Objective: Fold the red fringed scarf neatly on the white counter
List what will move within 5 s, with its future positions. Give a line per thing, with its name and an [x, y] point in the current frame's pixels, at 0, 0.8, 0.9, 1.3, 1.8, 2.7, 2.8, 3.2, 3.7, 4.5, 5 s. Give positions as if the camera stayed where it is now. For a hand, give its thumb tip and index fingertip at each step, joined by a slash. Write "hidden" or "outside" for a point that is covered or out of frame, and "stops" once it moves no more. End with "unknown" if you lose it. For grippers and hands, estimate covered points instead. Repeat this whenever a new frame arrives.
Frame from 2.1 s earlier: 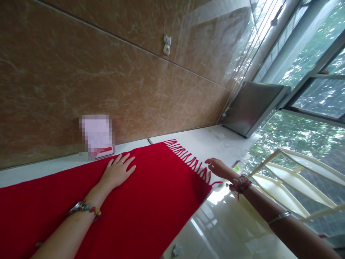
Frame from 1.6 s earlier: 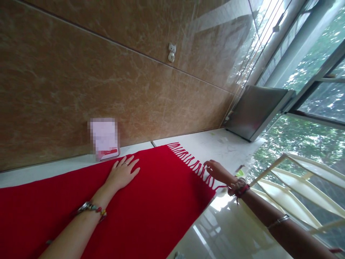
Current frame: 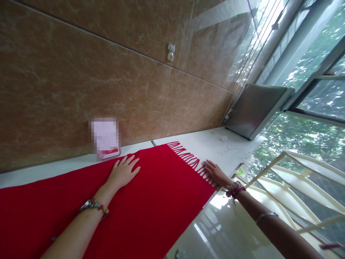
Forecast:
red fringed scarf: [127, 205] [129, 204] [129, 203] [129, 201] [128, 204] [80, 239] [76, 242] [71, 240] [85, 226] [76, 248] outside
right hand: [205, 168]/[201, 163] [207, 165]/[202, 164] [195, 165]/[191, 159] [178, 156]/[177, 151] [154, 157]/[152, 150] [152, 160]/[149, 153] [144, 161]/[141, 153] [80, 199]/[77, 186] [166, 150]/[164, 145] [173, 174]/[168, 166] outside/[62, 235]

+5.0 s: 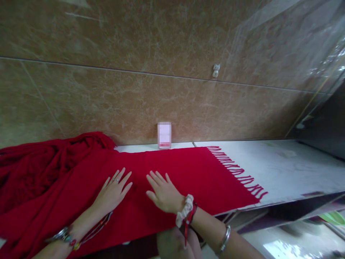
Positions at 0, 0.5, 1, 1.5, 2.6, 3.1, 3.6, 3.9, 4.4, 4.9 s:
red fringed scarf: [140, 193] [141, 194] [144, 191] [146, 188] [152, 184] [144, 196] [144, 205] [153, 199] [156, 172] [159, 170]
left hand: [128, 185]/[131, 174] [124, 193]/[127, 180] [135, 159]/[136, 153] [132, 162]/[134, 156] [125, 157]/[128, 157] [111, 167]/[119, 165] [114, 206]/[121, 198] [146, 193]/[149, 179] [155, 167]/[157, 158] [154, 174]/[159, 164]
right hand: [150, 193]/[149, 176] [228, 184]/[221, 175] [146, 163]/[145, 154] [182, 156]/[179, 151] [199, 149]/[195, 149] [222, 156]/[219, 158] [237, 181]/[235, 186] [199, 181]/[194, 171] [195, 162]/[191, 156] [192, 168]/[187, 161]

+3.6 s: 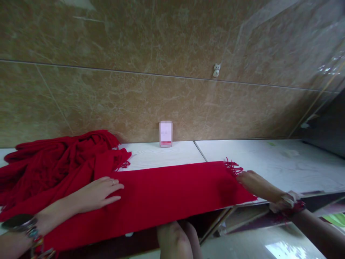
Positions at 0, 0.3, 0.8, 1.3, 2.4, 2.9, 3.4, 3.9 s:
red fringed scarf: [146, 198] [154, 192] [157, 169] [160, 166] [157, 167] [157, 167] stops
left hand: [119, 197]/[125, 191] [148, 187]/[151, 175] [157, 163]/[159, 156] [155, 170]/[161, 161] [144, 165]/[151, 167] [141, 178]/[148, 179] [141, 177]/[147, 179] [140, 182]/[146, 184]
right hand: [236, 178]/[234, 183] [198, 178]/[194, 168] [195, 159]/[192, 153] [192, 165]/[187, 159] [194, 161]/[194, 162] [196, 172]/[197, 173] [195, 174]/[197, 176] [198, 175]/[197, 179]

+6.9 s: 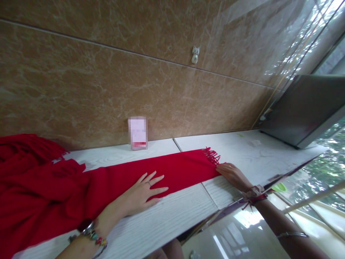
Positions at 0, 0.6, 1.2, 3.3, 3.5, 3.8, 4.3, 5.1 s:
red fringed scarf: [124, 181] [126, 182] [126, 181] [126, 181] [127, 183] [126, 184] [129, 187] [125, 188]
left hand: [160, 199]/[169, 189] [151, 197]/[165, 193] [136, 192]/[155, 187] [143, 201]/[162, 197] [143, 208]/[163, 199] [152, 187]/[159, 178] [147, 181]/[142, 167] [154, 192]/[145, 171]
right hand: [221, 171]/[214, 170] [224, 167]/[219, 167] [223, 173]/[219, 174] [214, 172]/[208, 173] [222, 172]/[214, 171] [219, 169]/[207, 167] [171, 167]/[168, 159] [166, 177]/[166, 163]

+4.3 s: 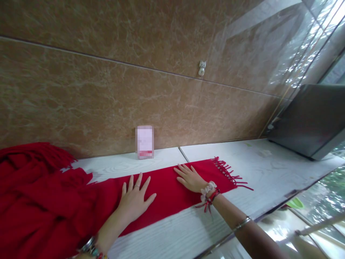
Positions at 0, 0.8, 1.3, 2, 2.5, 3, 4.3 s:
left hand: [154, 194]/[148, 178] [161, 207]/[151, 183] [161, 213]/[150, 184] [150, 193]/[143, 178] [151, 192]/[148, 177] [152, 195]/[150, 179] [152, 195]/[153, 180]
right hand: [178, 179]/[174, 169] [174, 190]/[173, 174] [223, 181]/[217, 175] [192, 173]/[188, 166] [208, 165]/[204, 161] [225, 160]/[222, 159] [239, 173]/[231, 170]

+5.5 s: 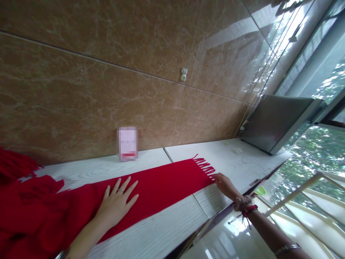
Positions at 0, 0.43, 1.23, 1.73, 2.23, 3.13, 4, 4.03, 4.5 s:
red fringed scarf: [119, 205] [119, 203] [118, 204] [109, 208] [108, 210] [121, 203] [112, 203] [111, 203] [97, 210]
left hand: [135, 196]/[136, 182] [135, 196]/[136, 182] [135, 195]/[134, 181] [128, 192]/[124, 180] [128, 192]/[124, 181] [131, 194]/[131, 181] [123, 185]/[122, 174] [121, 184]/[119, 172] [38, 182]/[26, 178]
right hand: [218, 179]/[211, 179] [216, 170]/[209, 167] [199, 159]/[196, 156] [156, 173]/[154, 163] [141, 181]/[138, 172] [158, 173]/[155, 166] [175, 166]/[171, 160] [174, 166]/[170, 159] [106, 208]/[107, 185]

